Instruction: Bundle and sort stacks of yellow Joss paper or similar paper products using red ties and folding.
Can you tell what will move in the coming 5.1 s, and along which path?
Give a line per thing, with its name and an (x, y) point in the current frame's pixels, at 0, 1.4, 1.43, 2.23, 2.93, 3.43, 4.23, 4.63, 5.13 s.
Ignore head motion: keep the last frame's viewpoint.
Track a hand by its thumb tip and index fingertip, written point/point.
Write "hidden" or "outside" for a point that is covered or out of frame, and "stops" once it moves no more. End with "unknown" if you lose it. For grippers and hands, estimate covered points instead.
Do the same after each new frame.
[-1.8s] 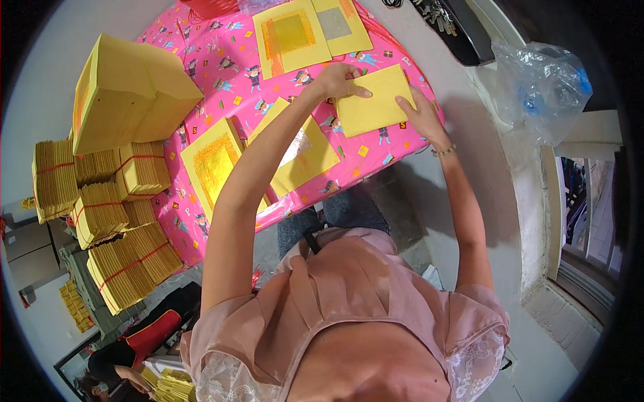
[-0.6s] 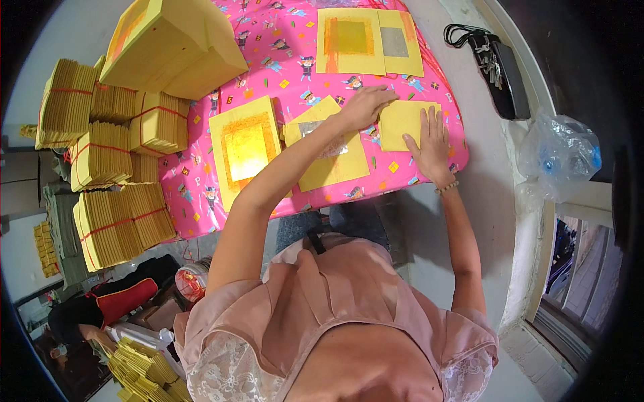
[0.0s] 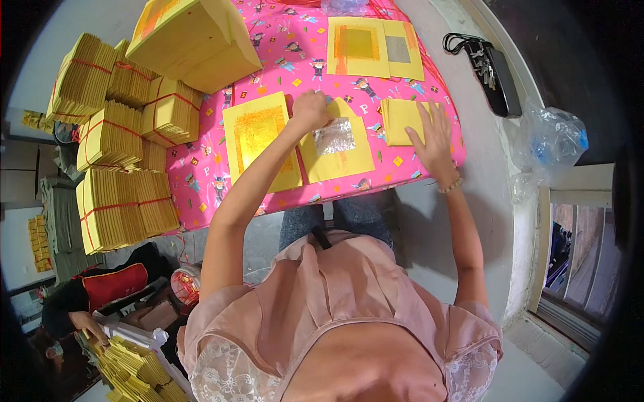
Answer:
yellow sheet with silver foil: (334, 139) (431, 121) (437, 125) (449, 100) (399, 49) (402, 46) (399, 45) (403, 47) (412, 46)
yellow sheet with gold foil: (357, 45) (357, 45) (357, 45) (355, 41) (315, 41) (314, 46) (318, 44) (320, 45) (341, 44)
left hand: (329, 115)/(321, 102) (327, 60)/(315, 66) (333, 62)/(318, 67) (328, 50)/(324, 50) (292, 53)/(288, 54) (299, 61)/(293, 60) (259, 99)/(251, 86) (310, 68)/(287, 58) (350, 74)/(336, 57)
right hand: (409, 130)/(424, 103) (447, 157)/(443, 149) (451, 160)/(446, 153) (461, 138)/(456, 130) (406, 67)/(406, 68) (412, 65)/(410, 65) (382, 73)/(383, 69) (365, 63)/(371, 46) (388, 60)/(384, 45)

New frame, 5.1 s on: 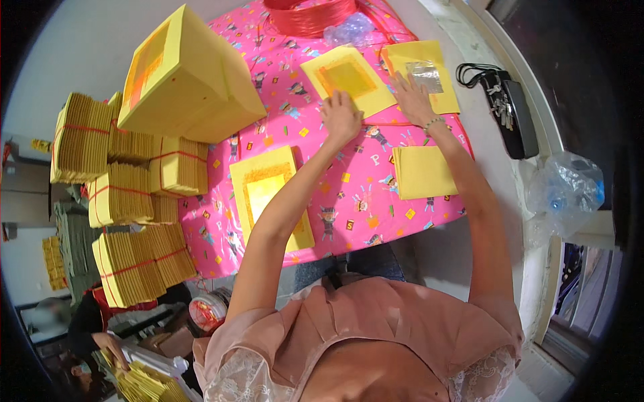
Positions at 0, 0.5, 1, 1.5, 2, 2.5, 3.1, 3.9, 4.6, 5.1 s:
yellow sheet with gold foil: (347, 81) (356, 91) (368, 88) stops
yellow gold-foil joss paper sheaf: (270, 199) (270, 199) (270, 199) (270, 199) (271, 204) (271, 205) (265, 197) (268, 175) stops
left hand: (359, 113)/(343, 95) (364, 125)/(350, 100) (287, 158)/(283, 141) (281, 254)/(274, 238) (272, 245)/(271, 237) (270, 242)/(270, 235) (259, 227)/(250, 216) (286, 208)/(274, 180) (287, 208)/(278, 181) (291, 214)/(276, 183)
right hand: (398, 95)/(393, 77) (388, 101)/(393, 98) (356, 166)/(351, 154) (312, 243)/(305, 231) (307, 230)/(310, 226) (306, 230)/(309, 226) (294, 202)/(302, 195) (273, 154)/(274, 142) (282, 186)/(274, 166) (296, 215)/(281, 185)

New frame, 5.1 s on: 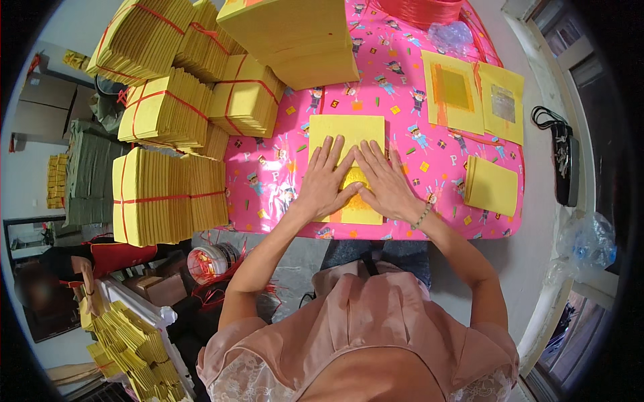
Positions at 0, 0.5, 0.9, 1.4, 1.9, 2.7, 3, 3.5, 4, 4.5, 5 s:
yellow gold-foil joss paper sheaf: (346, 140) (346, 138) (347, 135) (296, 146) (263, 175) (257, 187) stops
left hand: (359, 184)/(353, 148) (346, 181)/(339, 143) (321, 147)/(296, 135) (278, 159)/(264, 146) (248, 189)/(228, 180) (321, 212)/(322, 200) (321, 209)/(321, 200) (321, 207)/(320, 199) (320, 207)/(319, 201) (322, 197)/(332, 180) (304, 190)/(300, 183)
right hand: (362, 186)/(359, 151) (357, 185)/(350, 153) (362, 161)/(357, 143) (363, 185)/(360, 170) (364, 215)/(363, 204) (366, 209)/(368, 203) (365, 207)/(368, 202) (365, 206)/(368, 202) (366, 212)/(366, 202) (359, 196)/(355, 170) (397, 106)/(367, 101)

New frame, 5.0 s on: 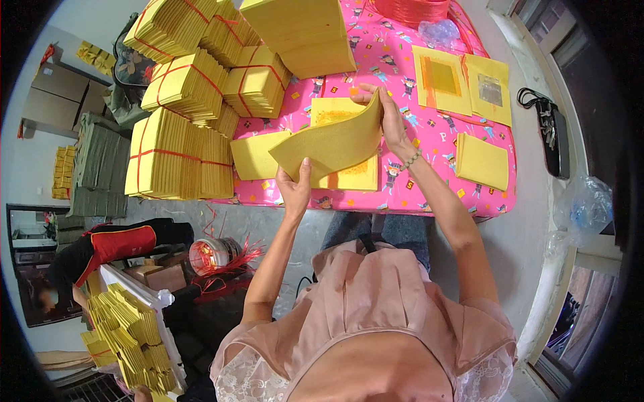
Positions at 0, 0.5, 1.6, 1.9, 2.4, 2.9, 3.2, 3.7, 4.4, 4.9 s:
yellow gold-foil joss paper sheaf: (332, 143) (333, 138) (364, 157) (362, 160) (363, 166) (359, 151) (359, 150) (360, 159) (337, 175) (316, 183)
left hand: (305, 160)/(302, 155) (304, 160)/(303, 156) (358, 170)/(353, 144) (361, 171)/(346, 146) (354, 167)/(349, 154) (352, 145)/(357, 139) (352, 141)/(356, 138) (344, 156)/(342, 140) (322, 174)/(324, 158) (300, 184)/(299, 166)
right hand: (387, 85)/(363, 84) (392, 86)/(363, 98) (393, 109)/(371, 121) (372, 146)/(369, 135) (371, 145)/(370, 136) (380, 137)/(382, 124) (371, 153)/(370, 148) (376, 148)/(369, 148) (353, 183)/(348, 182) (338, 219)/(335, 219)

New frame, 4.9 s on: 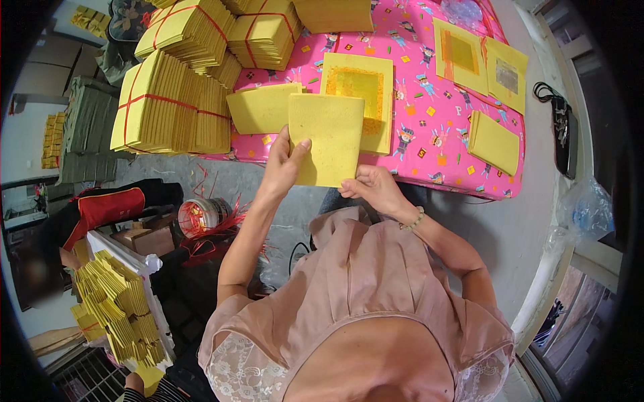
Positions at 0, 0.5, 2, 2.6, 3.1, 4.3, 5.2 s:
yellow gold-foil joss paper sheaf: (325, 140) (317, 174) (274, 111) (267, 105) stops
left hand: (308, 140)/(307, 122) (304, 170)/(310, 157) (269, 97)/(282, 83) (333, 144)/(335, 123) (343, 152)/(337, 114) (349, 155)/(331, 110) (332, 143)/(334, 135)
right hand: (345, 181)/(341, 181) (348, 170)/(347, 169) (319, 102)/(319, 95) (379, 151)/(379, 132) (396, 91)/(405, 74) (370, 66)/(373, 53) (373, 141)/(377, 140)

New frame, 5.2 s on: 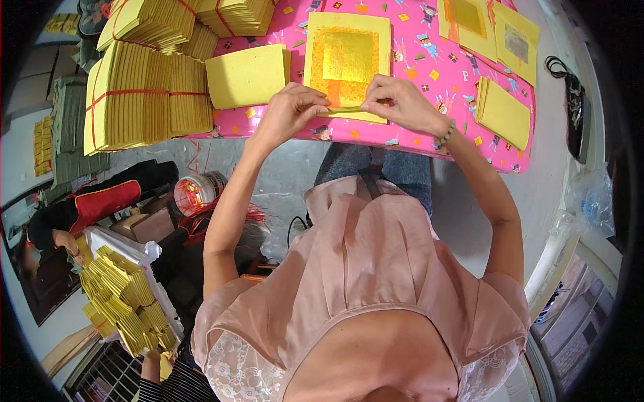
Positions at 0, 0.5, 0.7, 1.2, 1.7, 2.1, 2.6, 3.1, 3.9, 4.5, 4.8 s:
yellow gold-foil joss paper sheaf: (347, 61) (347, 60) (347, 60) (348, 47) (348, 38) (349, 38) (348, 36) (349, 38) (349, 36) (337, 27) (257, 66)
left hand: (323, 111)/(324, 102) (323, 107)/(324, 100) (324, 104)/(323, 99) (325, 81)/(323, 64) unknown
right hand: (368, 108)/(374, 106) (368, 106)/(372, 105) (368, 106)/(373, 105) (373, 76)/(376, 70) (367, 19)/(372, 13) (355, 21)/(357, 17) (370, 70)/(367, 43) (365, 92)/(363, 53) (369, 67)/(362, 48) (373, 40)/(373, 16) (298, 39)/(294, 26)

